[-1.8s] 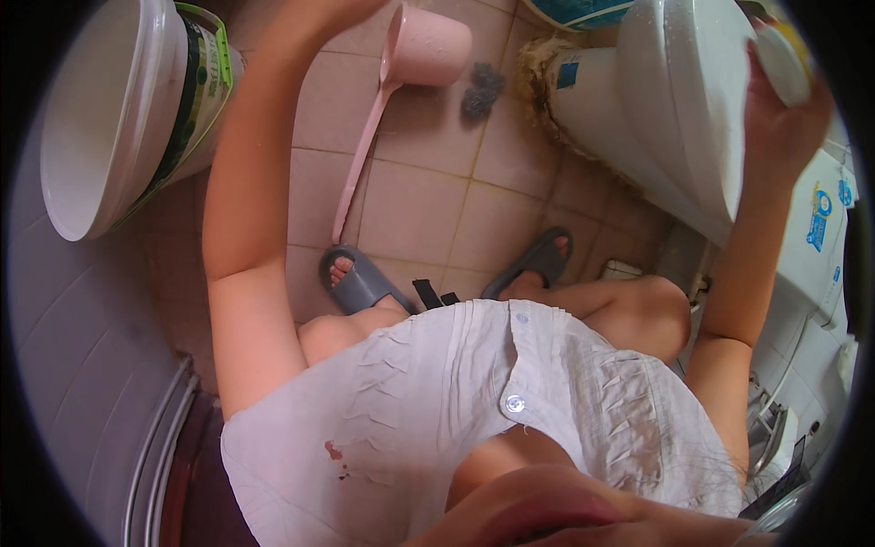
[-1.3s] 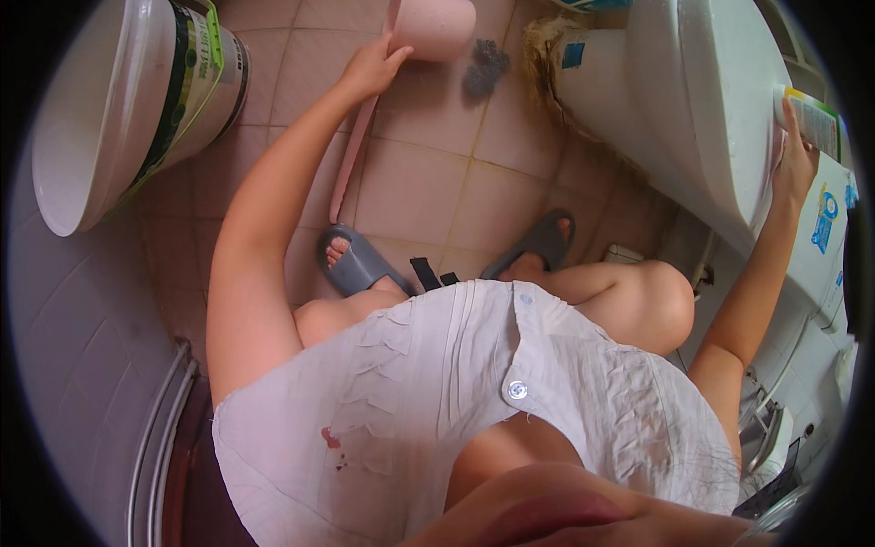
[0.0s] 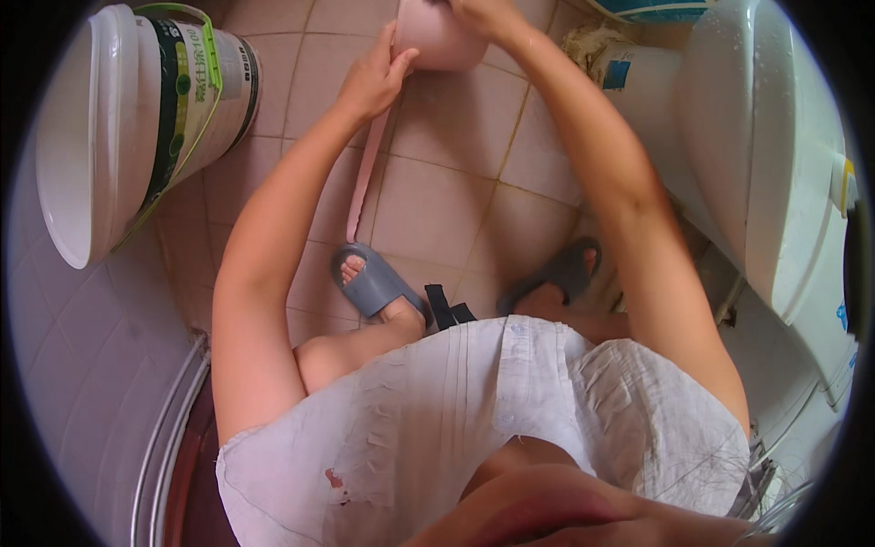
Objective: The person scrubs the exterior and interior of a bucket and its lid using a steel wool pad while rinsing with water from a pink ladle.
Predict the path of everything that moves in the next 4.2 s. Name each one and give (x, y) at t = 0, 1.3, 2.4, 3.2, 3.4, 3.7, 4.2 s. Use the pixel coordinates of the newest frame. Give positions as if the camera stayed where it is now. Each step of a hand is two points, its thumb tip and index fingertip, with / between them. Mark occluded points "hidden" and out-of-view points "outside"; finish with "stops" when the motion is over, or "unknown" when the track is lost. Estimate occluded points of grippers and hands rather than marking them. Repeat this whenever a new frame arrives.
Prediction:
pink long-handled ladle: (437, 37) (429, 38) (431, 46) (423, 36) (430, 28) (431, 76) (419, 95)
steel wool pad: hidden (465, 30) (457, 7) (426, 19) outside (422, 26) (383, 41)
left hand: (413, 52)/(400, 24) (401, 65)/(395, 43) (397, 71)/(388, 57) (414, 41)/(421, 23) (411, 18)/(420, 9) (391, 29)/(410, 30) (390, 47)/(375, 53)
right hand: outside (452, 66)/(462, 30) (450, 13)/(439, 3) (433, 35)/(419, 5) outside (422, 30)/(417, 10) (391, 52)/(384, 38)

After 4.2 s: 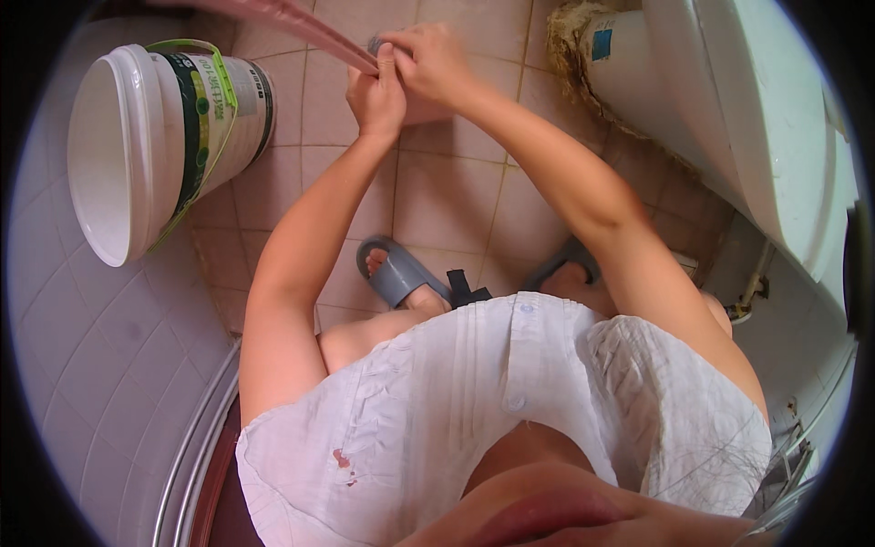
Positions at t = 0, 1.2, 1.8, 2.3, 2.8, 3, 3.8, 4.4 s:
pink long-handled ladle: (417, 89) (417, 89) (405, 80) (401, 77) (403, 68) (400, 74) (398, 48) (400, 39)
steel wool pad: (376, 45) (395, 38) (399, 46) (388, 36) (396, 33) (376, 25) (394, 42) (403, 46)
left hand: (387, 49)/(376, 57) (393, 66)/(380, 59) (372, 39)/(368, 44) (361, 21)/(380, 34) (354, 20)/(375, 33) (339, 22)/(361, 33) (351, 30)/(357, 35) (346, 29)/(348, 35)
right hand: (389, 55)/(382, 43) (412, 46)/(407, 40) (411, 66)/(412, 49) (397, 39)/(399, 19) (415, 37)/(409, 22) (388, 32)/(386, 21) (398, 58)/(391, 39) (394, 76)/(395, 50)

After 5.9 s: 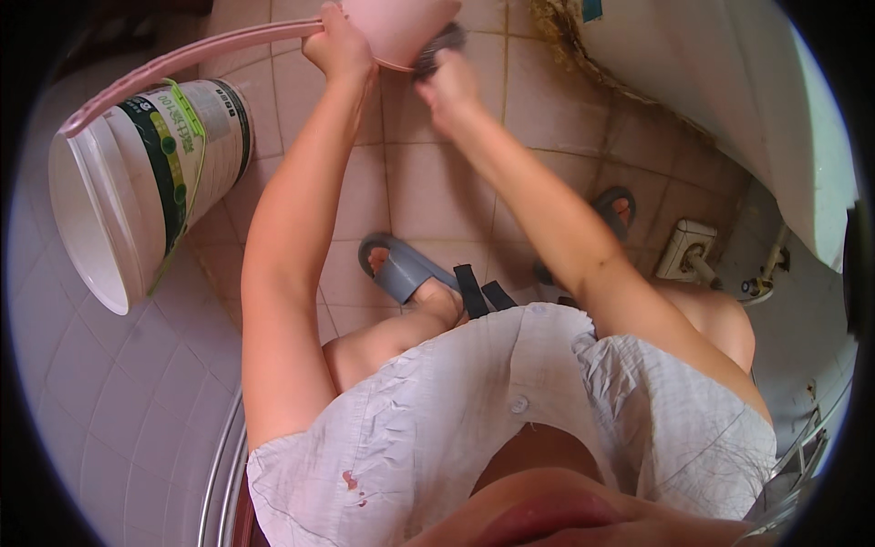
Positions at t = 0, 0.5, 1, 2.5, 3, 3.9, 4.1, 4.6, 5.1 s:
pink long-handled ladle: (396, 27) (429, 102) (415, 91) (424, 72) (417, 71) (418, 70) (425, 62) (425, 61) (428, 70)
steel wool pad: (439, 49) (414, 43) (415, 28) (392, 47) (427, 47) (435, 53) (368, 78) (371, 83) (395, 39)
left hand: (337, 5)/(345, 8) (362, 53)/(375, 56) (353, 42)/(366, 50) (367, 41)/(377, 51) (359, 45)/(367, 51) (364, 48)/(370, 56) (353, 50)/(361, 56) (341, 54)/(347, 60) (360, 47)/(372, 58)
right hand: (439, 49)/(427, 47) (418, 23)/(404, 40) (418, 38)/(425, 43) (422, 60)/(407, 48) (447, 69)/(429, 58) (455, 71)/(435, 63) (393, 95)/(374, 92) (388, 108)/(369, 100) (405, 37)/(403, 30)

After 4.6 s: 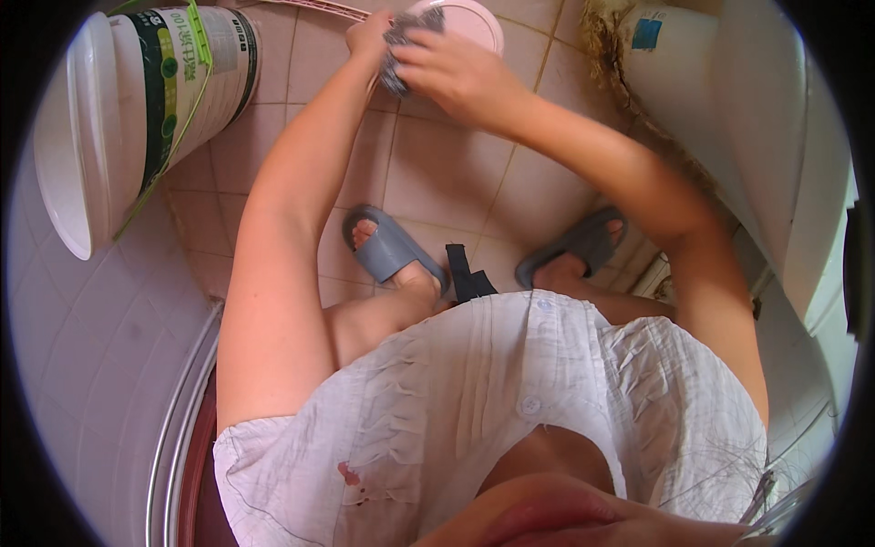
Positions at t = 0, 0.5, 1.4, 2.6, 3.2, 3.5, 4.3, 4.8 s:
pink long-handled ladle: (448, 41) (448, 51) (443, 52) (460, 36) (450, 45) (434, 55) (425, 62) (454, 28)
steel wool pad: (406, 48) (441, 11) (446, 24) (398, 87) (435, 33) (439, 14) (440, 24) (555, 6)
left hand: (365, 15)/(369, 22) (386, 13)/(394, 26) (390, 14)/(394, 27) (382, 13)/(383, 26) (369, 5)/(373, 22) outside/(384, 16) (376, 3)/(379, 13) outside
right hand: (416, 77)/(400, 64) (452, 12)/(452, 4) (464, 42)/(454, 28) (406, 101)/(410, 89) (425, 60)/(413, 41) (432, 33)/(422, 7) (460, 20)/outside (501, 18)/(468, 10)

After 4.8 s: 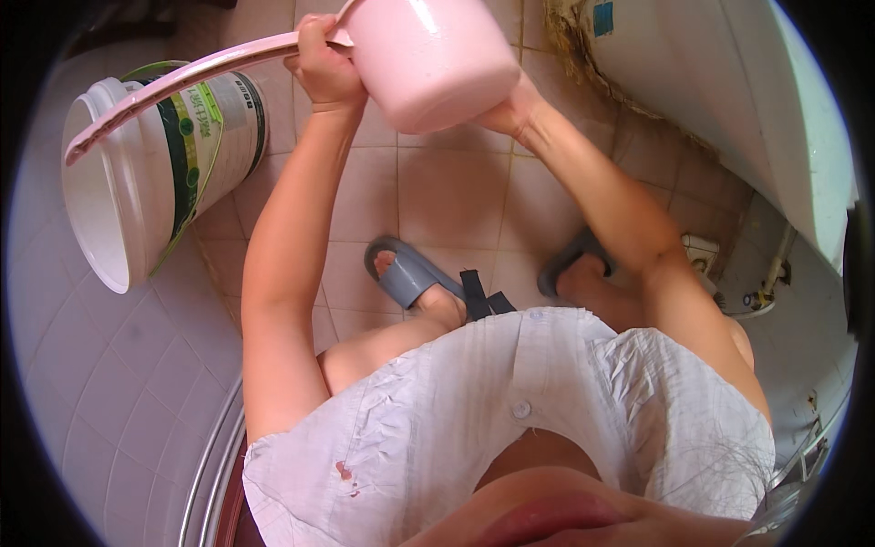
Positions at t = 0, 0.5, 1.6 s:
pink long-handled ladle: (429, 60) (535, 8) (403, 17)
steel wool pad: (521, 18) (608, 2) outside
left hand: (318, 25)/(337, 29) outside (396, 39)/(397, 26)
right hand: (472, 41)/(442, 40) outside outside

